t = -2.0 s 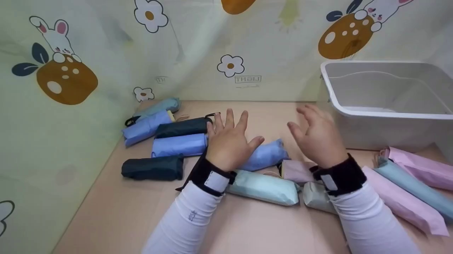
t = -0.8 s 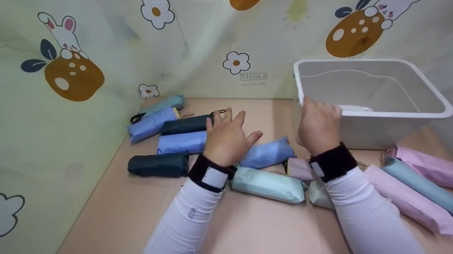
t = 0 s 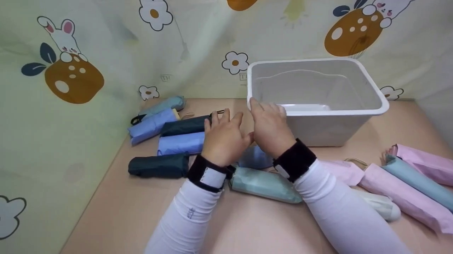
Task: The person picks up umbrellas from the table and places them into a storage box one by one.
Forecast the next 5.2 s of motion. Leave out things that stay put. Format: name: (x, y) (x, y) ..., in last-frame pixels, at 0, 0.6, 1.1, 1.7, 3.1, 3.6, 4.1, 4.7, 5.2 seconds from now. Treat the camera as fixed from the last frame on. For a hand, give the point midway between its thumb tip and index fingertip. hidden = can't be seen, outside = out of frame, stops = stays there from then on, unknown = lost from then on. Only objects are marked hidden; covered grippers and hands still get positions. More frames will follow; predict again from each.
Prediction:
white plastic storage box: (315, 99) (300, 98) (295, 100) (298, 99) (290, 99) stops
pink folded umbrella: (427, 165) (427, 165) (427, 165) (427, 165) hidden hidden hidden (349, 74) (311, 81)
left hand: (246, 124) (242, 123) (238, 118) (255, 115) (254, 119) stops
right hand: (248, 118) (249, 107) (347, 93) (366, 106) unknown

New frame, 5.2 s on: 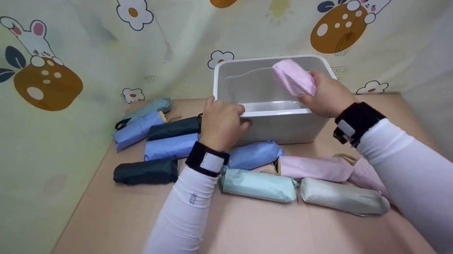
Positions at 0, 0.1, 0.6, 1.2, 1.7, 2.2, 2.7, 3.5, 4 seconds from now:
pink folded umbrella: (298, 80) (297, 83) (299, 103) (299, 101) (300, 103) (301, 104) (288, 105) (283, 106) (283, 106)
right hand: (301, 87) (299, 88) (302, 97) (305, 94) (306, 97) (307, 101) (307, 104) (298, 92) (341, 81)

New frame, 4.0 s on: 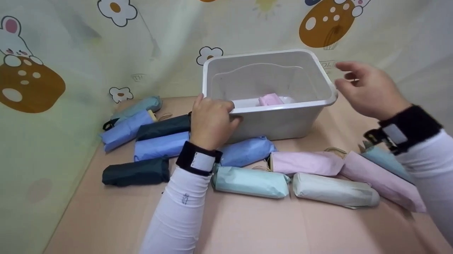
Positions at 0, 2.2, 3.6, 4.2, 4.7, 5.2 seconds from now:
teal folded umbrella: (386, 162) hidden (337, 62) (287, 69) (291, 74) (291, 74)

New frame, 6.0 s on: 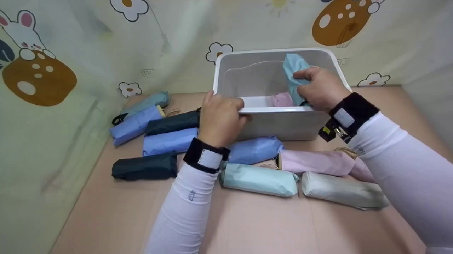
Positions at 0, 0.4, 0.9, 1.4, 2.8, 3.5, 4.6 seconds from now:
teal folded umbrella: (298, 79) (296, 81) (295, 82) (294, 83) (294, 100) (294, 100) (262, 100)
right hand: (293, 83) (293, 85) (292, 87) (292, 87) (292, 93) (290, 103) (292, 94)

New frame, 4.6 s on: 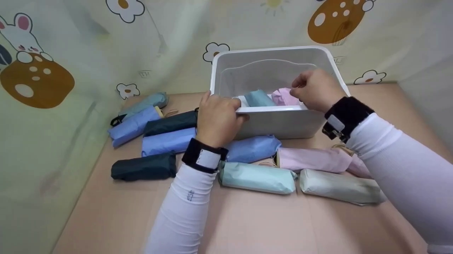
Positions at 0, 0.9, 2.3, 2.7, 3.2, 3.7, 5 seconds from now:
pink folded umbrella with loop strap: (359, 166) (359, 166) (394, 180) stops
right hand: (289, 93) (340, 96) (350, 159) (351, 161) (352, 161) (351, 162) (356, 162)

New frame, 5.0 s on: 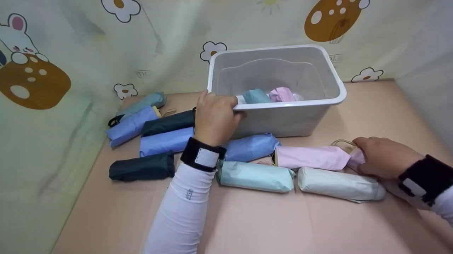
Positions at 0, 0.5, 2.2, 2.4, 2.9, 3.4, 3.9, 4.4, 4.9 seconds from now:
pink folded umbrella with loop strap: (391, 177) (389, 176) (372, 47) (328, 52) (292, 78) (290, 89) (289, 91) stops
right hand: (354, 160) (354, 155) (409, 29) (350, 46) (305, 82) (303, 84) (303, 86) (302, 87) (300, 91)

